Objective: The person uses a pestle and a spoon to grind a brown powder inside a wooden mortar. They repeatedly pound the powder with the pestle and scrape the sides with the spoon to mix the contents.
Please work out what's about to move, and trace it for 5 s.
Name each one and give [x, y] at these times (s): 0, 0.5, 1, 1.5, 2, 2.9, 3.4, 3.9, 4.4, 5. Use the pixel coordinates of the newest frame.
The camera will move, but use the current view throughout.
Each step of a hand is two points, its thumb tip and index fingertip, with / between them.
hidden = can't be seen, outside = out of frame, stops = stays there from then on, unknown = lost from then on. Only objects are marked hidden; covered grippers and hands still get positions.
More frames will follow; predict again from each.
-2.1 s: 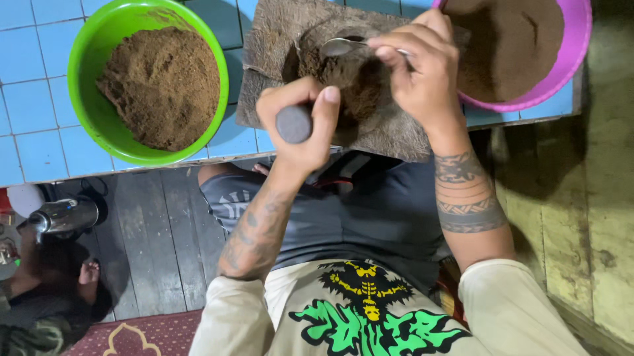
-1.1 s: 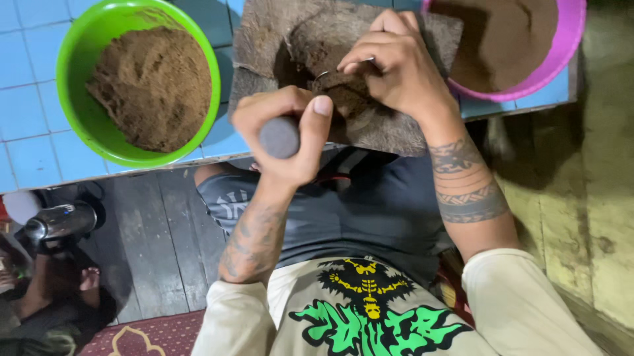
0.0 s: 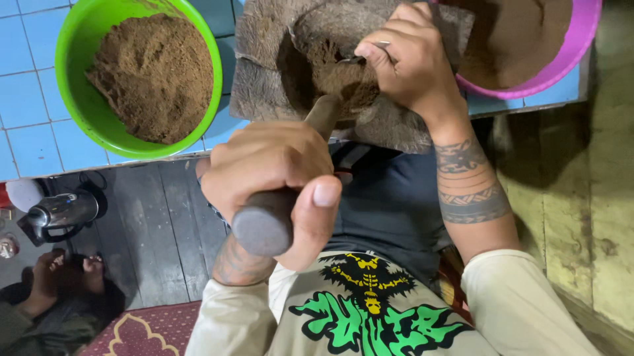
dark wooden pestle: [287, 176] [289, 156] [283, 163] [297, 139] [288, 116] [271, 126] [300, 123] [300, 99] [297, 98] [305, 113]
metal spoon: [361, 54] [357, 55] [358, 48] [368, 41] [362, 38] [356, 50] [359, 46] [362, 37] [363, 44] [361, 38]
left hand: [333, 169]/[305, 199] [336, 161]/[305, 185] [329, 155]/[300, 191] [342, 113]/[319, 152] [319, 89]/[305, 125] [313, 98]/[290, 141] [334, 100]/[311, 132] [335, 77]/[313, 106] [330, 73]/[312, 106] [344, 89]/[316, 129]
right hand: [358, 42]/[368, 56] [368, 38]/[365, 48] [373, 32]/[368, 44] [399, 36]/[386, 39] [376, 38]/[372, 37] [364, 42]/[362, 46] [368, 35]/[369, 44] [382, 33]/[372, 40] [380, 39]/[377, 41] [369, 34]/[366, 44]

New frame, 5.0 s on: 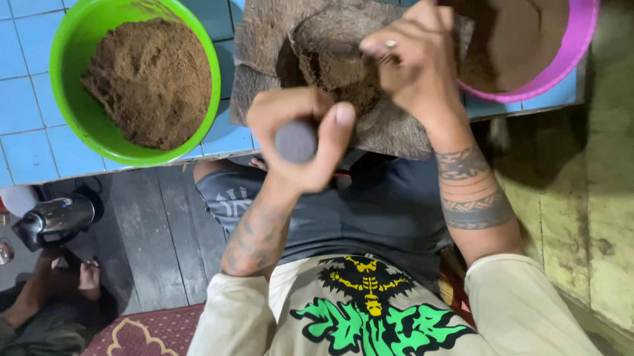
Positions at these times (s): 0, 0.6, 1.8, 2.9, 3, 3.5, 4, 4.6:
dark wooden pestle: [307, 129] [291, 179] [315, 134] [286, 132] [284, 134] [295, 136] stops
metal spoon: [361, 47] [352, 70] [367, 43] [377, 64] [369, 65] [365, 51] [369, 46] [360, 48]
left hand: [347, 106]/[318, 143] [338, 173]/[306, 199] [350, 118]/[324, 149] [304, 117]/[288, 146] [302, 121]/[288, 150] [322, 124]/[308, 150] [317, 127]/[308, 152] [316, 127]/[305, 154]
right hand: [368, 44]/[365, 53] [353, 65]/[357, 68] [375, 39]/[370, 43] [385, 46]/[382, 60] [368, 50]/[371, 59] [371, 41]/[372, 50] [385, 38]/[382, 47] [369, 51]/[367, 50]

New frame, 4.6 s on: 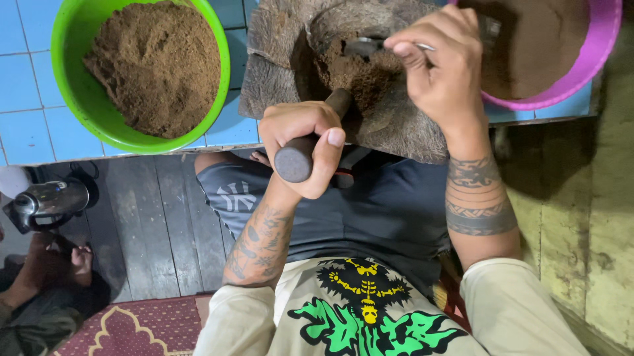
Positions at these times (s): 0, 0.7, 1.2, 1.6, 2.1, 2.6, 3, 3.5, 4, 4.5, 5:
dark wooden pestle: [313, 135] [313, 135] [317, 134] [314, 137] [314, 139] [312, 147] [319, 194] [336, 182] [312, 206] [326, 166] [321, 193]
metal spoon: [384, 44] [381, 39] [393, 44] [393, 44] [372, 53] [396, 38] [400, 35] [387, 63] [380, 58] stops
left hand: [341, 125]/[324, 153] [340, 127]/[323, 153] [343, 126]/[325, 152] [341, 127]/[324, 153] [343, 129]/[325, 154] [339, 134]/[311, 160] [372, 198]/[329, 214] [395, 183]/[350, 198] [375, 208]/[326, 226] [380, 155]/[340, 185] [378, 200]/[334, 219]
right hand: [395, 48]/[391, 47] [392, 44]/[384, 43] [400, 40]/[393, 47] [405, 35]/[400, 43] [372, 59]/[368, 57] [409, 29]/[402, 31] [420, 27]/[406, 28] [396, 49]/[389, 59] [379, 50]/[387, 62] [382, 36]/[393, 63] [376, 40]/[384, 56]

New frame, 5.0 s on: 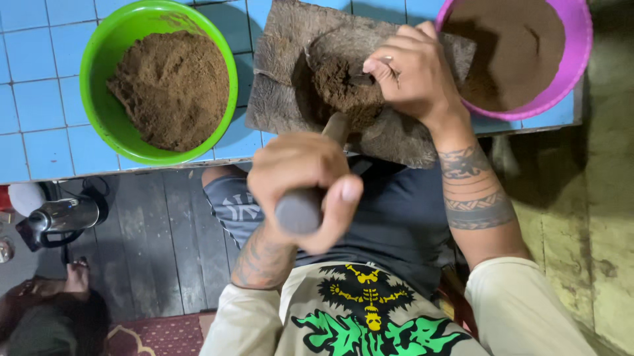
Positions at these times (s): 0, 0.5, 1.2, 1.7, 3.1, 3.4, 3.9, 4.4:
dark wooden pestle: [314, 175] [310, 177] [319, 125] [327, 136] [330, 118] [325, 154] stops
metal spoon: [369, 72] [369, 77] [380, 47] [371, 58] [374, 52] [367, 82] [368, 75] [368, 77]
left hand: [358, 177]/[326, 200] [355, 174]/[322, 203] [352, 105]/[327, 139] [361, 120]/[334, 151] [361, 101]/[330, 135] [370, 145]/[336, 176] [378, 153]/[342, 186] [372, 147]/[340, 177]
right hand: [366, 59]/[373, 73] [366, 64]/[366, 78] [397, 40]/[386, 45] [378, 54]/[376, 55] [391, 44]/[382, 50] [375, 58]/[370, 74] [372, 66]/[369, 71] [371, 65]/[367, 69]

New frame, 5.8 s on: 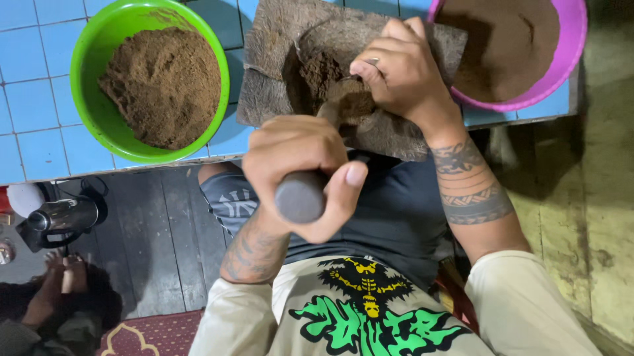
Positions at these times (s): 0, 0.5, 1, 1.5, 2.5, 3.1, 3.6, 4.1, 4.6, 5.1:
dark wooden pestle: [312, 160] [319, 156] [305, 151] [315, 160] [303, 156] [315, 126] [321, 145] [320, 125] [314, 111] [320, 124]
metal spoon: [359, 73] [360, 75] [367, 75] [355, 73] [358, 74] [371, 50] [368, 49] [358, 48] [370, 43] [365, 47]
left hand: [362, 163]/[324, 184] [366, 162]/[338, 181] [351, 146]/[321, 172] [364, 165]/[330, 189] [343, 142]/[315, 177] [348, 110]/[326, 139] [351, 139]/[330, 162] [352, 104]/[324, 137] [349, 91]/[320, 126] [357, 104]/[326, 140]
right hand: [351, 62]/[358, 74] [357, 60]/[359, 76] [362, 56]/[360, 74] [353, 61]/[354, 74] [358, 59]/[359, 73] [393, 27]/[383, 46] [380, 38]/[376, 49] [369, 42]/[360, 50] [378, 36]/[370, 47] [373, 40]/[367, 46]

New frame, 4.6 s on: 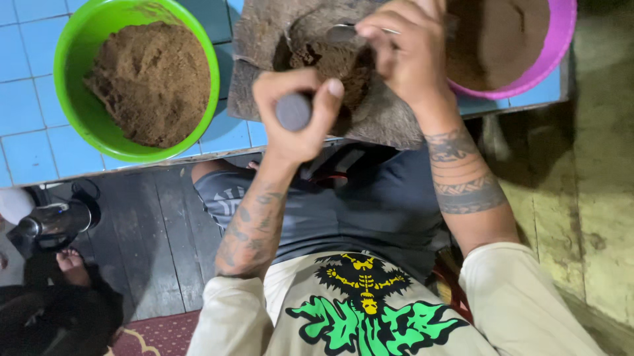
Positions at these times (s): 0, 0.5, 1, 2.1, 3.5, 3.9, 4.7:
dark wooden pestle: [304, 102] [310, 115] [324, 109] [295, 143] [298, 129] stops
metal spoon: [360, 32] [355, 37] [366, 40] [351, 53] [356, 34] [336, 34] [326, 44]
left hand: [339, 80]/[310, 117] [347, 93]/[317, 132] [361, 86]/[326, 124] [334, 129]/[307, 165] [331, 129]/[314, 152] stops
right hand: [366, 25]/[360, 36] [362, 29]/[356, 36] [357, 30]/[356, 39] [345, 43]/[354, 54] [351, 36]/[346, 33] [350, 40]/[342, 37] [341, 51]/[331, 49]

